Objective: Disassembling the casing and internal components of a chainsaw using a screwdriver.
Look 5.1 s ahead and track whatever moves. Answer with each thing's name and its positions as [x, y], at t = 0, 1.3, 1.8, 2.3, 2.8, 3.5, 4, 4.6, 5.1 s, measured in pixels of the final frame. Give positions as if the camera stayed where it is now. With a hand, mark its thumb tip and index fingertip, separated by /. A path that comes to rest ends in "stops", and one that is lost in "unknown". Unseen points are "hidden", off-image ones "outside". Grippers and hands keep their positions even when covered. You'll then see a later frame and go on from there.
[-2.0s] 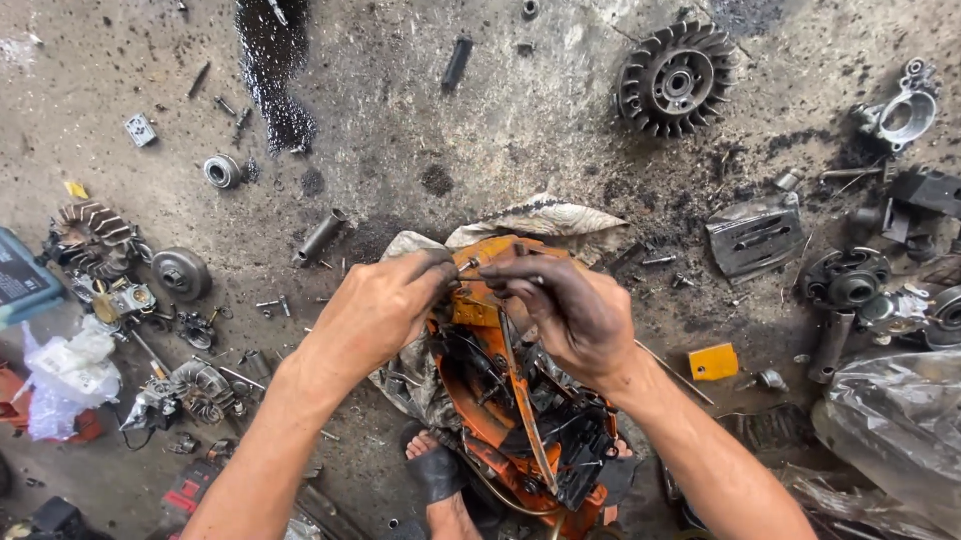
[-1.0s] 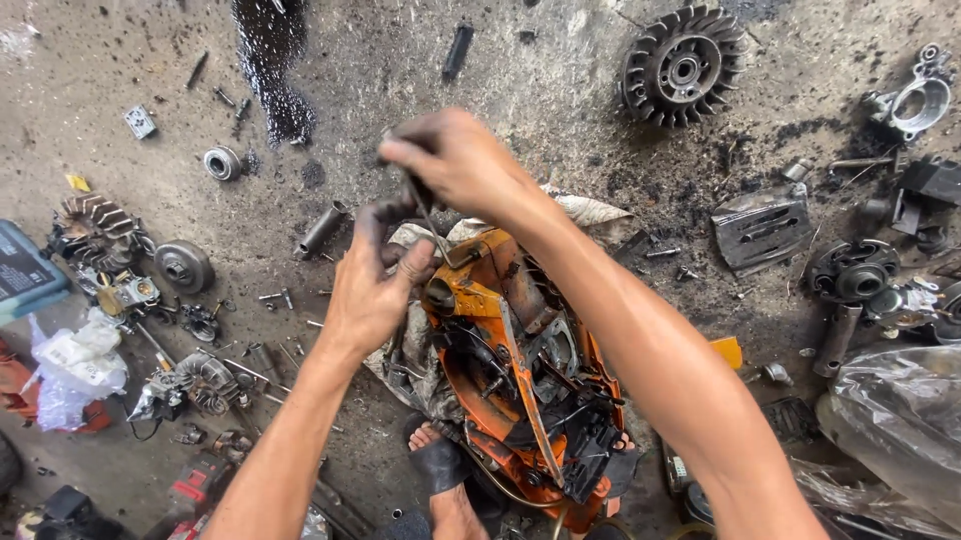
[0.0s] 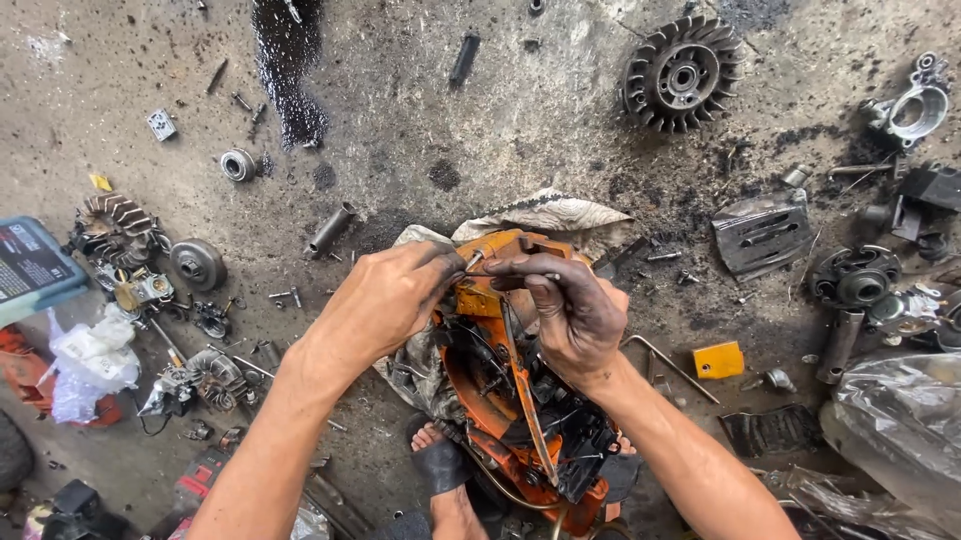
L-shaped hex key: [503, 274] [419, 230] [426, 225] [497, 285] [510, 294] [412, 219] [401, 209] [407, 212] [413, 286]
left hand: [444, 279]/[450, 270] [450, 273]/[408, 251] [437, 263]/[440, 253] [447, 279]/[460, 274] [445, 275]/[460, 272] [443, 262]/[436, 250] [457, 257]/[449, 266] [373, 277]/[377, 252] [362, 323]/[358, 300]
right hand: [529, 273]/[512, 265] [365, 190]/[380, 194] [389, 159]/[378, 169] [548, 300]/[530, 288] [553, 311]/[532, 301] [364, 182]/[368, 198] [380, 182]/[383, 203] [460, 163]/[462, 174] [532, 211]/[516, 178]

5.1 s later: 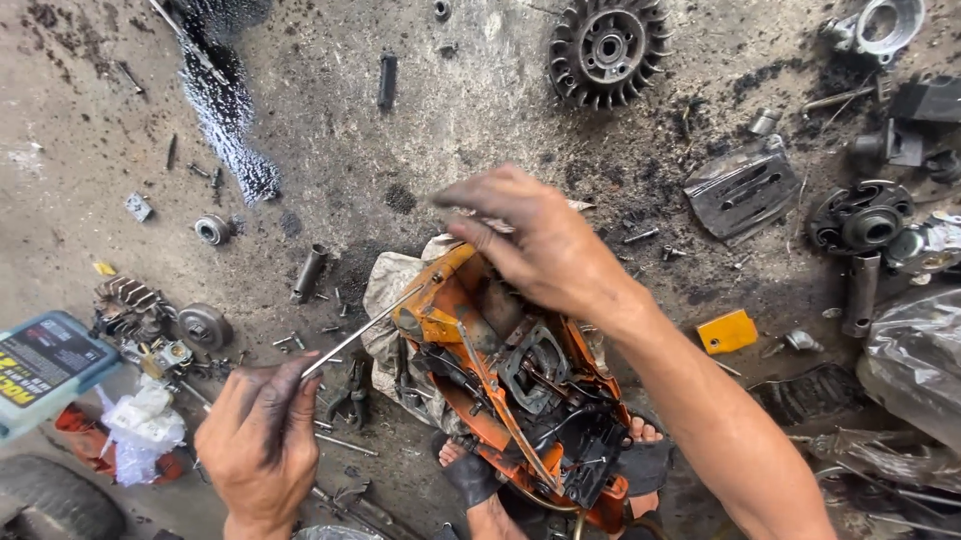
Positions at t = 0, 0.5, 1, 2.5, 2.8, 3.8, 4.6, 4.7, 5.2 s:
orange chainsaw body: [517, 381] [517, 381] [521, 368] [514, 360] [521, 357] [521, 352] [527, 358] [526, 356] [537, 366]
L-shaped hex key: [365, 327] [376, 321] [350, 361] [352, 351] [354, 351] [354, 350] [362, 350] stops
left hand: [318, 375]/[309, 354] [331, 368]/[317, 348] [344, 373]/[343, 357] [335, 399]/[338, 346] [342, 383]/[333, 350] [343, 384]/[332, 358] [340, 386]/[338, 355] [341, 381]/[336, 354] [343, 389]/[318, 377]
right hand: [456, 233]/[434, 202] [469, 289]/[452, 251] [364, 362]/[366, 329] [367, 342]/[369, 308] [369, 340]/[380, 319] [362, 348]/[376, 305] [385, 337]/[379, 296] [390, 338]/[381, 298] [385, 339]/[390, 306]

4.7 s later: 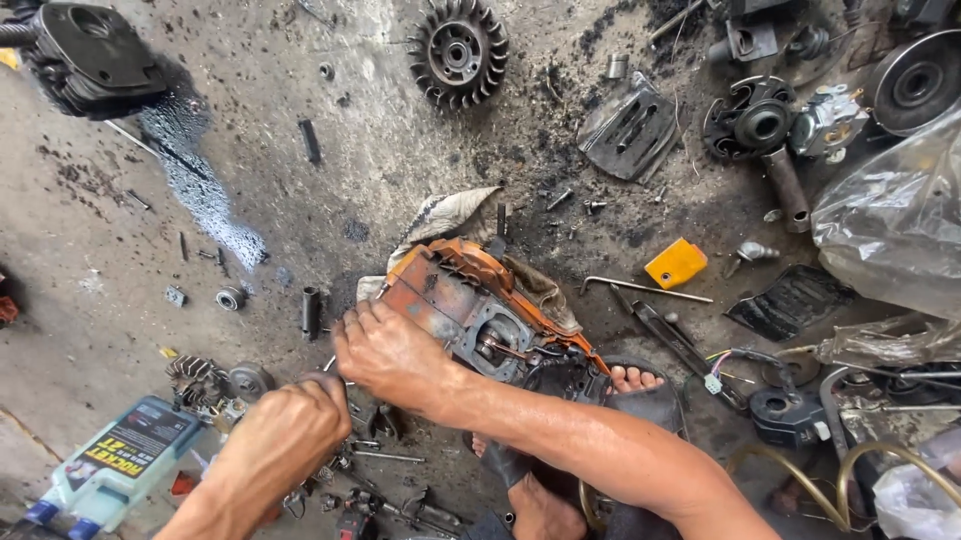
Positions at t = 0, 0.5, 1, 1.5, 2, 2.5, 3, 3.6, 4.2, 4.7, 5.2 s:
orange chainsaw body: [490, 339] [496, 343] [439, 388] [431, 424] [338, 449] [404, 404] stops
L-shaped hex key: [329, 364] [329, 361] [286, 385] outside [386, 532] [459, 485] [482, 464] [465, 468] [464, 450] [471, 463] [478, 475]
left hand: [320, 395]/[314, 374] [322, 401]/[301, 395] [272, 433]/[258, 414] outside outside/[399, 520] [453, 495]/[462, 476] [477, 498]/[474, 483] [448, 506]/[445, 502] [443, 491]/[428, 496] [429, 517]/[427, 503] [460, 529]/[456, 519]
right hand: [353, 351]/[337, 320] [342, 352]/[342, 324] [404, 384]/[436, 348] [406, 442]/[354, 390] [380, 503]/[385, 498] [502, 455]/[448, 441] [482, 427]/[489, 429] [478, 428]/[478, 439] [494, 422]/[490, 421] [492, 429]/[483, 424] [502, 437]/[488, 433]

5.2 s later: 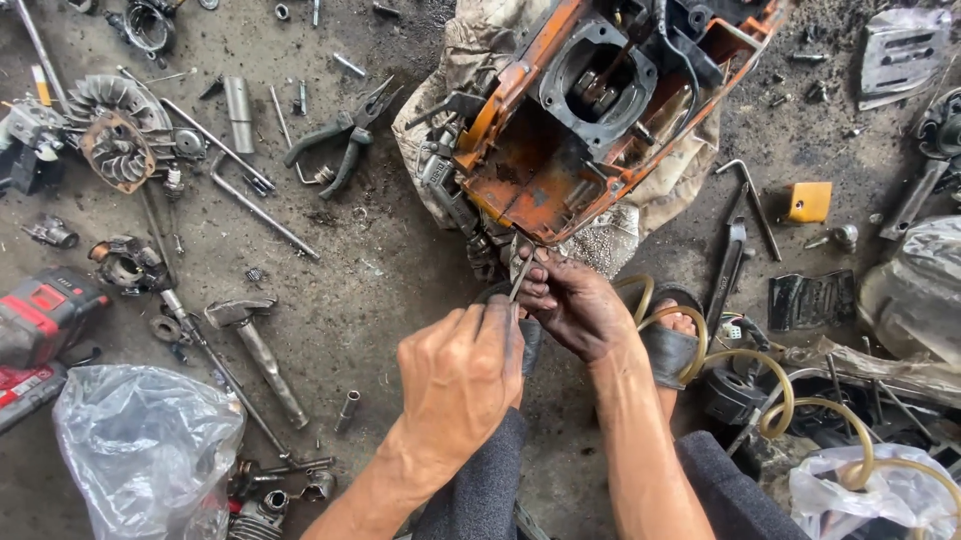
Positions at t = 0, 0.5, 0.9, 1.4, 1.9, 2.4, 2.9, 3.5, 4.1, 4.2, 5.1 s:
orange chainsaw body: [598, 99] [598, 99] [598, 99] [598, 99] [598, 99] [598, 99] [598, 99] [642, 51] [670, 169] [687, 167] [699, 151]
L-shaped hex key: [520, 279] [510, 291] [498, 276] [502, 286] [499, 278] [494, 265] [517, 234] [362, 301] [392, 135] [391, 131] [490, 214]
left hand: [514, 311]/[502, 301] [487, 338]/[487, 316] [486, 294]/[481, 293] [471, 322]/[478, 310] [468, 322]/[469, 313] [469, 307]/[469, 293] [502, 275]/[495, 237] [487, 286]/[474, 262] [462, 214]/[480, 209] [450, 208]/[467, 205] [485, 230]/[491, 226]
right hand: [535, 268]/[521, 253] [532, 260]/[517, 260] [532, 256]/[526, 257] [533, 255]/[527, 275] [529, 240]/[513, 252] [528, 236]/[510, 242] [578, 231]/[627, 165] [558, 223]/[583, 197] [514, 238]/[532, 128] [524, 202]/[546, 125] [513, 113]/[564, 111]

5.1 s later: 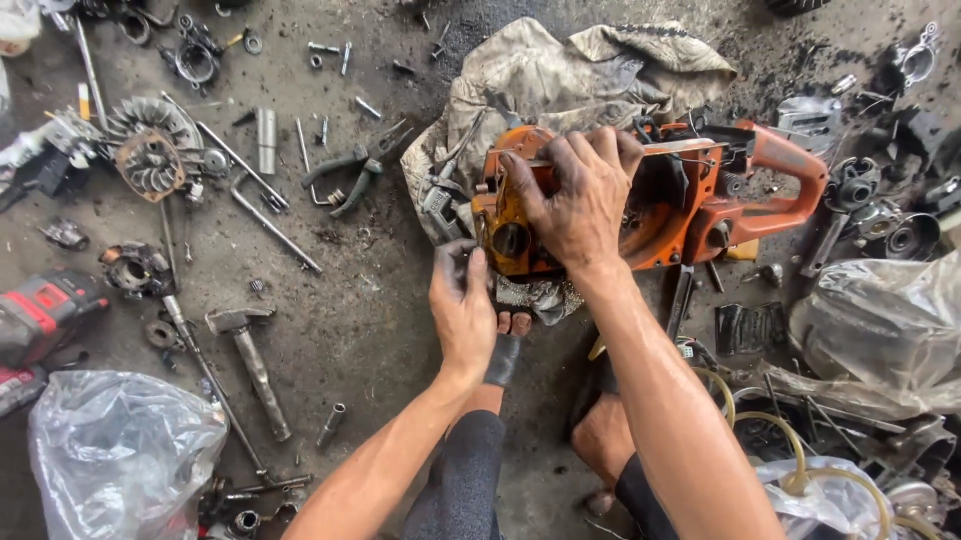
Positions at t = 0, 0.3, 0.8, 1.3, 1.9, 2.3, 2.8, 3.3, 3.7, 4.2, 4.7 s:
L-shaped hex key: [480, 240] [461, 223] [476, 186] [479, 199] [487, 223] [486, 204] [477, 200] [483, 193] [489, 226] [477, 207] [476, 194]
left hand: [476, 253]/[481, 251] [461, 243]/[460, 225] [443, 197]/[469, 191] [437, 186]/[479, 195] [485, 249]/[480, 226] [478, 227]/[483, 201] [420, 191]/[481, 191] [444, 190]/[488, 181] [490, 241]/[484, 218] [478, 232]/[476, 200] [447, 199]/[487, 193]
right hand: [504, 161]/[543, 162] [503, 156]/[541, 157] [505, 145]/[545, 160] [510, 150]/[544, 154] [513, 141]/[551, 157] [512, 134]/[548, 151] [510, 136]/[550, 157] [507, 140]/[546, 153] [513, 135]/[553, 152] [513, 129]/[554, 150] [511, 137]/[551, 154]

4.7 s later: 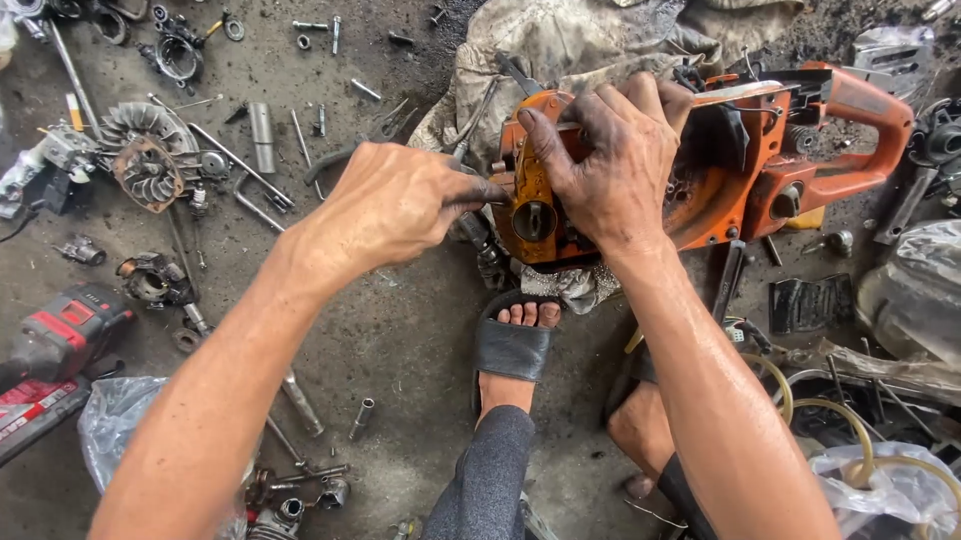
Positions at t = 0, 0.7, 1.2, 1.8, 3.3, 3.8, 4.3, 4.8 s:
L-shaped hex key: [483, 183] [491, 204] [487, 188] [416, 87] [494, 177] [418, 92] [506, 207] [485, 194]
left hand: [449, 193]/[496, 180] [498, 230]/[491, 195] [482, 210]/[493, 173] [464, 178]/[470, 195] [481, 213]/[494, 183] [475, 193]/[462, 196] [510, 224]/[489, 197] [484, 214]/[486, 185]
right hand: [519, 115]/[568, 130] [520, 104]/[566, 125] [521, 110]/[553, 106] [523, 112]/[572, 139] [521, 108]/[577, 137] [527, 115]/[578, 145] [530, 105]/[580, 136] [525, 109]/[572, 130]

